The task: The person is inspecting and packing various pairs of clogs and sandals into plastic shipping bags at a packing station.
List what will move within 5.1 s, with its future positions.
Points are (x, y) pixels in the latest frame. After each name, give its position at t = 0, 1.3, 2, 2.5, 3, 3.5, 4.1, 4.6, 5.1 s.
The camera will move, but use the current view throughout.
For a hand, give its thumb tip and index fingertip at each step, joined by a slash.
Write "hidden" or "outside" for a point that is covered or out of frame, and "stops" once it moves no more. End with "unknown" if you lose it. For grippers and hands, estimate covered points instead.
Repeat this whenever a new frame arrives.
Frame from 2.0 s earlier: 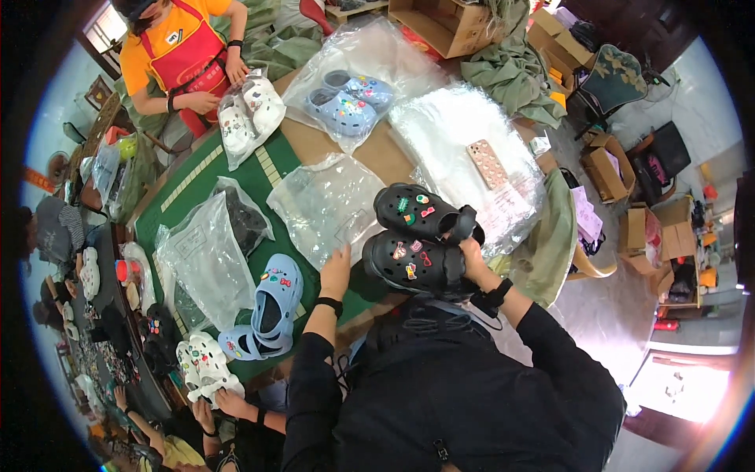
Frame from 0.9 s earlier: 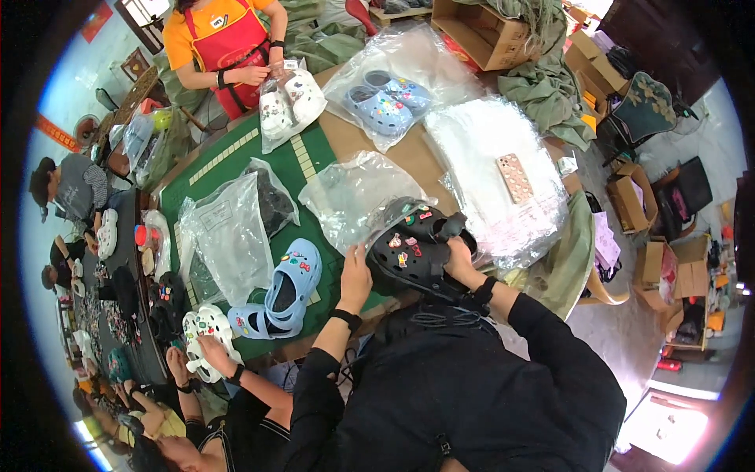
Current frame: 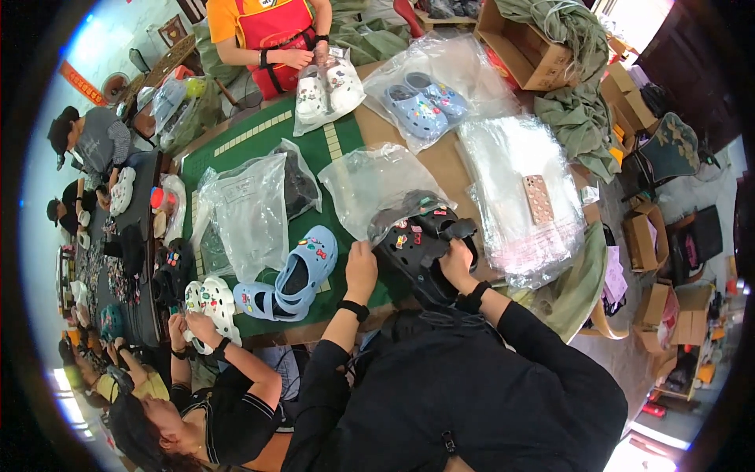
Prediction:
pair of black clogs with charms: (422, 244) (395, 243) (394, 242) (394, 242) (394, 242) (398, 253) stops
frosted plastic zip bag: (380, 191) (372, 191) (369, 192) (369, 195) (371, 199) (385, 215) (393, 216) (391, 228) (391, 225)
left hand: (371, 254)/(370, 246) (357, 267)/(351, 256) (362, 256)/(360, 252) (365, 268)/(367, 259) (359, 272)/(355, 271) (364, 287)/(360, 287) (363, 280)/(357, 281) (374, 300)/(368, 300) (375, 297)/(369, 298)
right hand: (443, 252)/(447, 247) (406, 279)/(409, 266) (390, 233)/(389, 220) (437, 215)/(436, 210) (438, 222)/(436, 213) (442, 242)/(446, 240) (438, 247)/(440, 240) (436, 275)/(438, 271) (402, 275)/(402, 272)

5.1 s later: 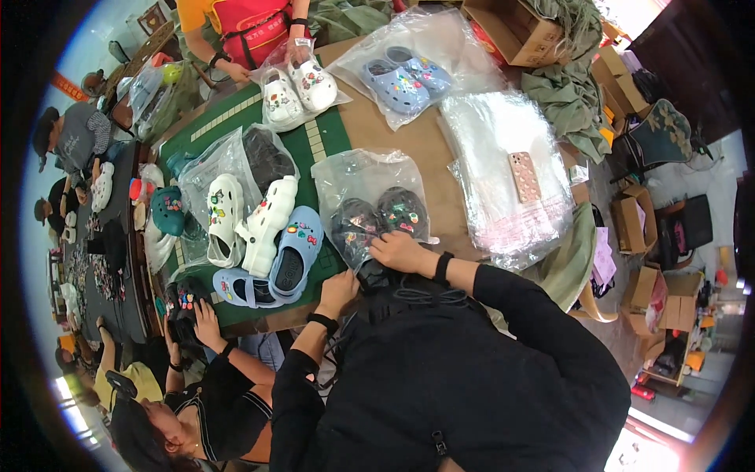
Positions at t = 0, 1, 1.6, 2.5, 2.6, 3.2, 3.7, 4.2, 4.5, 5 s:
frosted plastic zip bag: (370, 204) (366, 201) (369, 201) (368, 203) (369, 203) (373, 202) (353, 213) (359, 212) (362, 209) (355, 210)
phone in pink case: (525, 177) (525, 177) (525, 177) (525, 177) (525, 177) (525, 177) (512, 169) (531, 172) (530, 179) (530, 181)
left hand: (356, 278)/(350, 280) (354, 282)/(348, 281) (352, 282)/(346, 282) (339, 267)/(338, 270) (340, 264)/(342, 268) (342, 268)/(346, 263) (327, 281)/(330, 271) (334, 278)/(339, 272) (336, 271)/(345, 267) (331, 277)/(336, 269)
right hand: (382, 256)/(383, 253) (381, 268)/(374, 258) (426, 239)/(422, 226) (415, 248)/(413, 252) (415, 248)/(413, 251) (458, 222)/(459, 220) (503, 177)/(514, 166) (541, 169)/(530, 160) (547, 174)/(525, 163) (544, 173)/(519, 165)

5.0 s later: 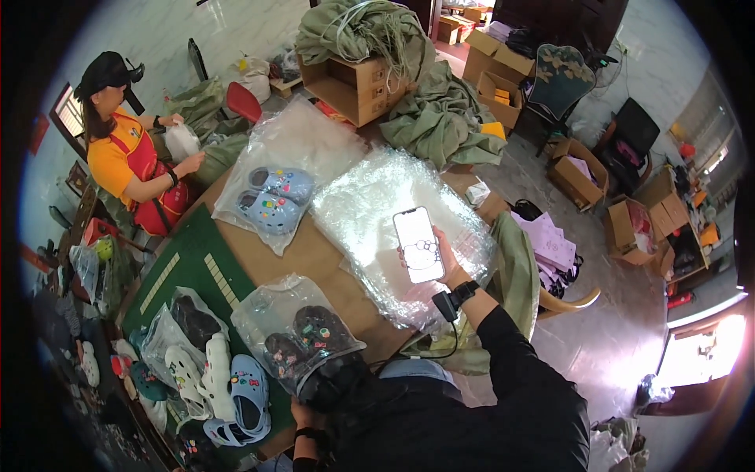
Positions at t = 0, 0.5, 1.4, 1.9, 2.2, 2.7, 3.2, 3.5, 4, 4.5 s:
pair of black clogs with charms: (314, 355) (320, 354) (318, 352) (317, 348) (318, 342) (315, 344) (331, 365) (322, 359) (318, 351) (335, 360)
frosted plastic zip bag: (295, 330) (300, 329) (296, 327) (297, 328) (292, 321) (332, 366) (343, 377) (338, 378) (330, 369) (340, 371)
phone in pink case: (419, 244) (414, 226) (427, 237) stops
left hand: (300, 395)/(302, 387) (301, 393)/(304, 387) (303, 392)/(307, 390) (304, 390)/(308, 393) (301, 384)/(308, 389) (286, 392)/(302, 400) (317, 418)/(324, 432) (311, 419)/(316, 436) (309, 411)/(314, 412) (313, 408)/(297, 396)
right hand: (432, 225)/(402, 232) (413, 235)/(415, 223) (362, 348)/(355, 335) (355, 340)/(352, 333) (346, 316)/(350, 311) (346, 301)/(354, 299) (360, 326)/(375, 333) (353, 314)/(369, 325) (354, 315)/(365, 322) (370, 326)/(380, 334)

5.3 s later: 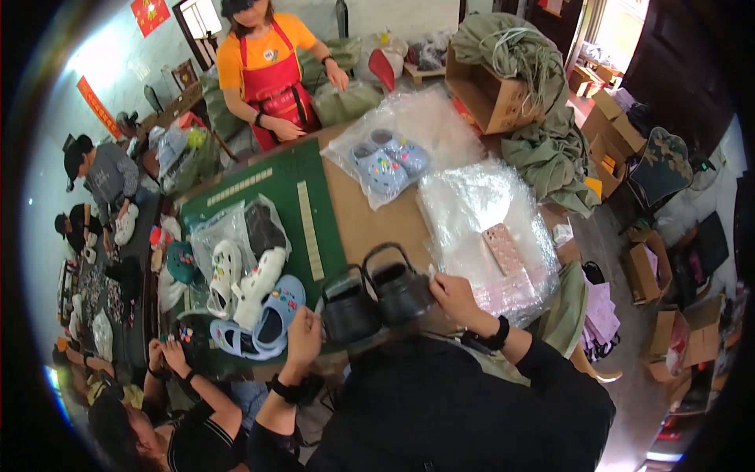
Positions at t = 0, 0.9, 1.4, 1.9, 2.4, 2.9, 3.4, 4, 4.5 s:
pair of black clogs with charms: (376, 299) (382, 307) (381, 302) (377, 298) (374, 295) (367, 302) (321, 264) (372, 205) (381, 229)
frosted plastic zip bag: (377, 316) (384, 319) (384, 313) (378, 300) (373, 299) (365, 302) (333, 270) (384, 232) (382, 219)
left hand: (319, 316)/(317, 322) (332, 318)/(332, 315) (332, 310)/(330, 311) (325, 304)/(322, 304) (304, 283)/(306, 281) (293, 277)/(294, 268) (299, 301)/(289, 287) (332, 354)/(331, 343) (354, 353)/(337, 341)
right hand: (431, 284)/(437, 290) (418, 272)/(417, 268) (409, 262)/(412, 261) (419, 254)/(420, 250) (420, 255)/(422, 247) (416, 299)/(397, 287) (377, 255)/(365, 258) (411, 198)/(405, 190) (376, 157)/(377, 158)

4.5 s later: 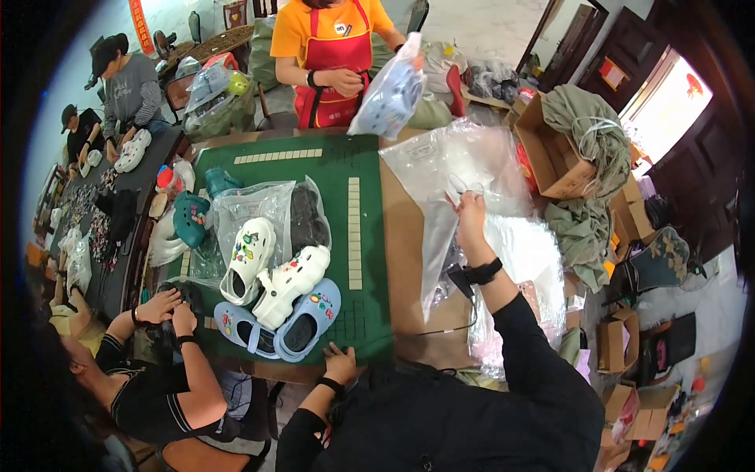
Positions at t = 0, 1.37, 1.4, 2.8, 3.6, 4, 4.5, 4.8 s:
pair of black clogs with charms: (448, 265) (365, 185) stops
frosted plastic zip bag: (448, 254) (366, 180) stops
white clog with charms: (290, 284) (290, 284) (290, 284) (300, 285) (303, 278) (301, 280) (291, 300) (300, 303)
left hand: (366, 367)/(348, 350) (346, 360)/(343, 351) (344, 353)/(340, 343) (296, 322)/(279, 308) (326, 323)/(319, 310) (323, 323)/(317, 313) (330, 320)/(322, 301) (376, 329)/(379, 319)
right hand: (463, 194)/(463, 194) (405, 352)/(394, 330) (404, 352)/(394, 330) (404, 351)/(398, 327) (318, 297)/(311, 285) (313, 297)/(308, 289) (392, 300)/(385, 291) (403, 310)/(394, 310)

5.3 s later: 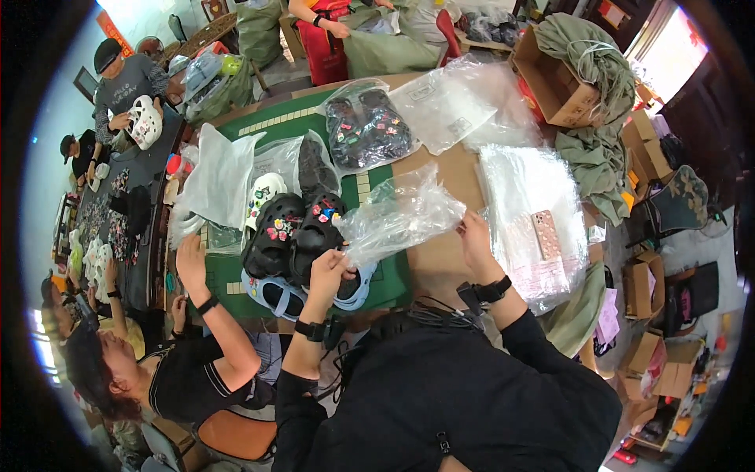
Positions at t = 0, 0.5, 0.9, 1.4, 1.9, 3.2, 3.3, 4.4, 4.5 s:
crumpled clear plastic bag: (400, 217) (382, 211) (401, 255) (405, 233) (414, 235) (446, 241) (449, 241) (442, 231) (437, 233)
left hand: (348, 257)/(349, 258) (329, 260)/(328, 254) (352, 277)/(359, 244) (332, 276)/(340, 257) (347, 263)/(347, 242) (387, 295)/(390, 281) (390, 289)/(392, 273) (396, 288)/(390, 270) (392, 277)/(387, 264)
right hand: (461, 211)/(452, 210) (474, 204)/(458, 203) (422, 242)/(416, 234) (472, 193)/(465, 192) (474, 194)/(458, 192) (480, 217)/(470, 213) (482, 213)/(471, 209) (456, 164)/(451, 164) (448, 168)/(445, 170)

